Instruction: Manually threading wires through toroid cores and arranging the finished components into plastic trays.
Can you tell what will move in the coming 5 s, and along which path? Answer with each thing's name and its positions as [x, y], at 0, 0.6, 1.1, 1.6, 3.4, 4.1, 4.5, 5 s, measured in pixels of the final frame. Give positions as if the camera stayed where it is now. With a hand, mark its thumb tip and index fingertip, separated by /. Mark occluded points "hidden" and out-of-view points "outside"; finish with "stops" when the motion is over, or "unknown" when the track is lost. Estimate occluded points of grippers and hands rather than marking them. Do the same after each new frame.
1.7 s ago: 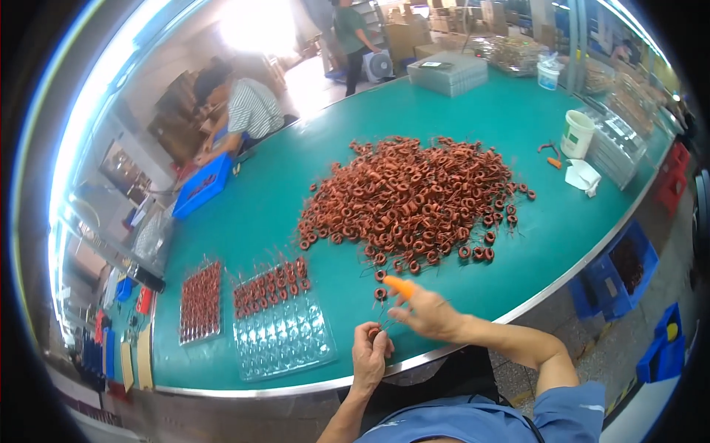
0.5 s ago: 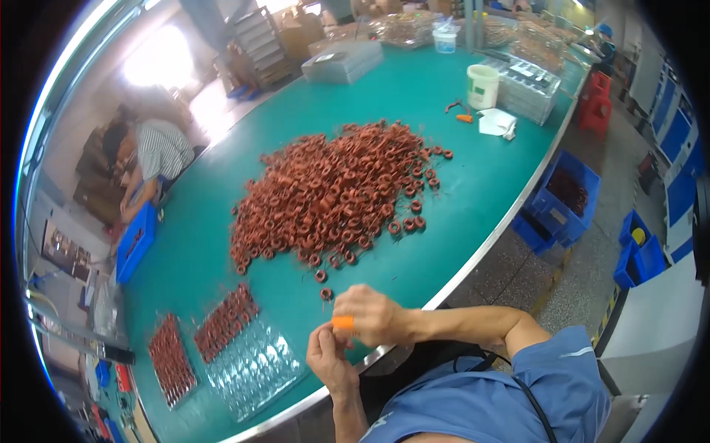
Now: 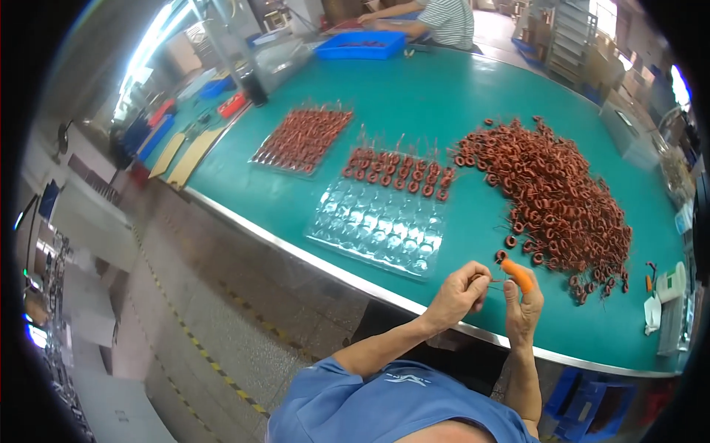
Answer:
copper-wound toroid coil: [479, 281] [465, 283] [469, 295] [472, 307] [457, 300] [482, 291] [465, 294] [463, 292]
left hand: [485, 276]/[489, 280] [470, 287]/[473, 277] [472, 289]/[479, 297] [476, 289]/[478, 313] [465, 311]/[471, 292] [485, 293]/[492, 283] [472, 295]/[475, 290] [470, 294]/[469, 289]
right hand: [505, 280]/[508, 267] [501, 282]/[486, 289] [492, 294]/[490, 286] [495, 294]/[488, 298] [482, 300]/[474, 304] [506, 287]/[504, 277] [488, 296]/[486, 286] [488, 294]/[477, 286]

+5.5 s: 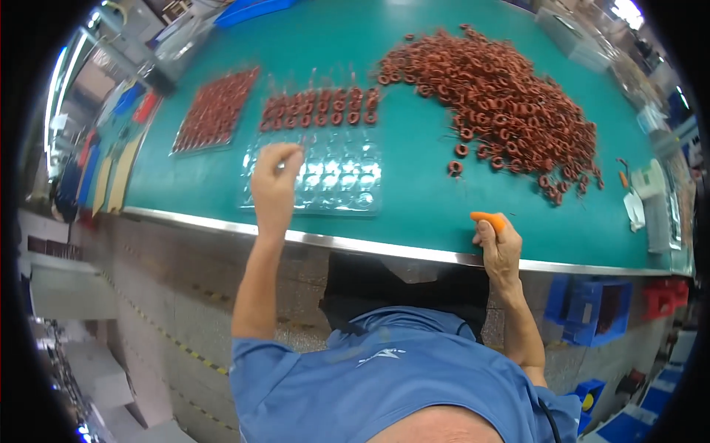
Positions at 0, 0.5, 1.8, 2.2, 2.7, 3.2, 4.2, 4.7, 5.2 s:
copper-wound toroid coil: [282, 165] [316, 127] [373, 134] stops
copper-wound toroid coil: [455, 168] [455, 168] hidden [443, 220] [450, 219] [466, 208] [467, 217] [470, 219] [473, 222]
left hand: [302, 155]/[302, 150] [320, 121]/[319, 119] [424, 187]/[428, 174] [452, 223]/[449, 193] [449, 214]/[451, 192] [465, 202]/[465, 202] [473, 222]/[475, 208] [472, 226]/[470, 213] [473, 229]/[471, 226]
right hand: [484, 219]/[477, 217] [478, 226]/[476, 222] [436, 201]/[427, 192] [461, 214]/[456, 209] [462, 230]/[471, 229] [485, 199]/[479, 197] [507, 210]/[488, 216] [490, 197]/[480, 206] [485, 215]/[479, 212]

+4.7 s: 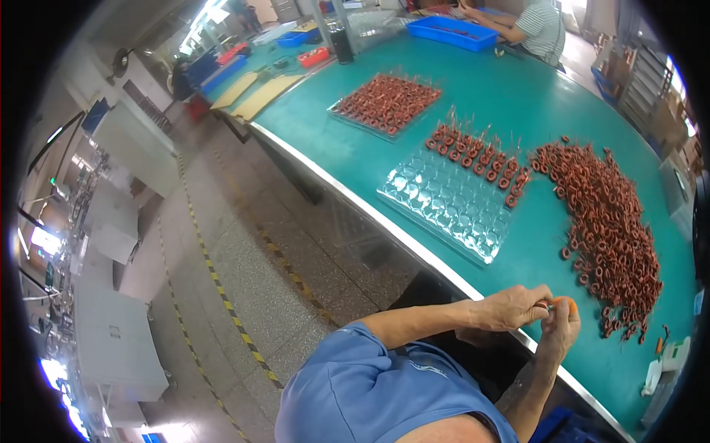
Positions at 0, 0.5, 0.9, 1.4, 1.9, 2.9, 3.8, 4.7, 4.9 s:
copper-wound toroid coil: [544, 307] [544, 311] [546, 323] [539, 315] [543, 297] [524, 312] [514, 288] [500, 193] [496, 194]
left hand: [547, 311]/[548, 301] [546, 313]/[543, 311] [546, 323]/[547, 325] [542, 314]/[542, 318] [542, 301]/[543, 287] [520, 322]/[530, 308] [520, 287]/[527, 283] [484, 246]/[488, 234] [473, 246]/[483, 237]
right hand: [566, 297]/[555, 300] [554, 310]/[550, 306] [563, 319]/[564, 309] [567, 314]/[558, 306] [561, 307]/[548, 304] [547, 314]/[544, 312] [529, 293]/[531, 283] [508, 182]/[514, 177] [508, 182]/[520, 172]

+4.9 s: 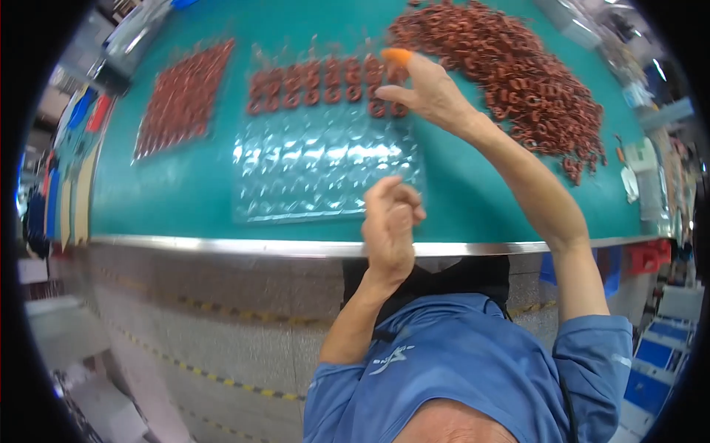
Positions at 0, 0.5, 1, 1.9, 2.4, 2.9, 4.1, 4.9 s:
copper-wound toroid coil: hidden hidden [511, 63] [496, 175] [487, 194] [505, 189] [473, 181] [491, 219]
left hand: [403, 205]/[402, 176] [395, 197]/[409, 184] [436, 163]/[445, 154] [486, 149]/[481, 167] [501, 199]/[490, 182] [502, 187]/[501, 170] [487, 186]/[484, 168] [511, 228]/[503, 196]
right hand: [386, 84]/[393, 62] [452, 41]/[455, 31] [524, 50]/[508, 46] [538, 161]/[513, 136] [514, 178]/[497, 179] [523, 194]/[524, 191] [510, 182]/[495, 170] [517, 171]/[502, 185]

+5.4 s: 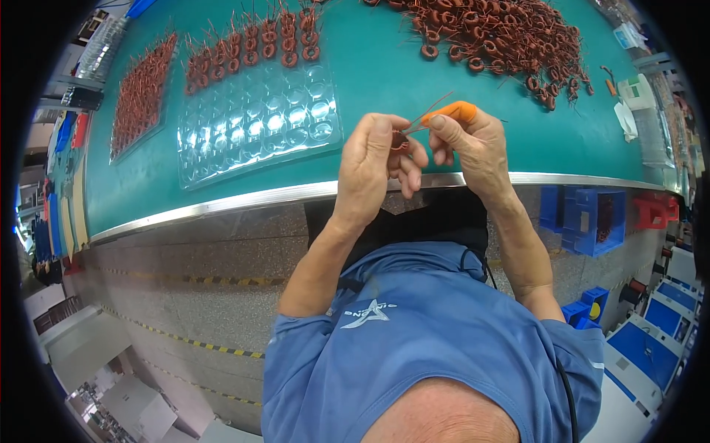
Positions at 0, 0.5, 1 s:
copper-wound toroid coil: [397, 140] [409, 160] [416, 157]
left hand: [380, 119]/[409, 127] [414, 154]/[427, 159] [424, 158]/[427, 156]
right hand: [435, 118]/[425, 121] [442, 143]/[440, 143] [447, 123]/[443, 133]

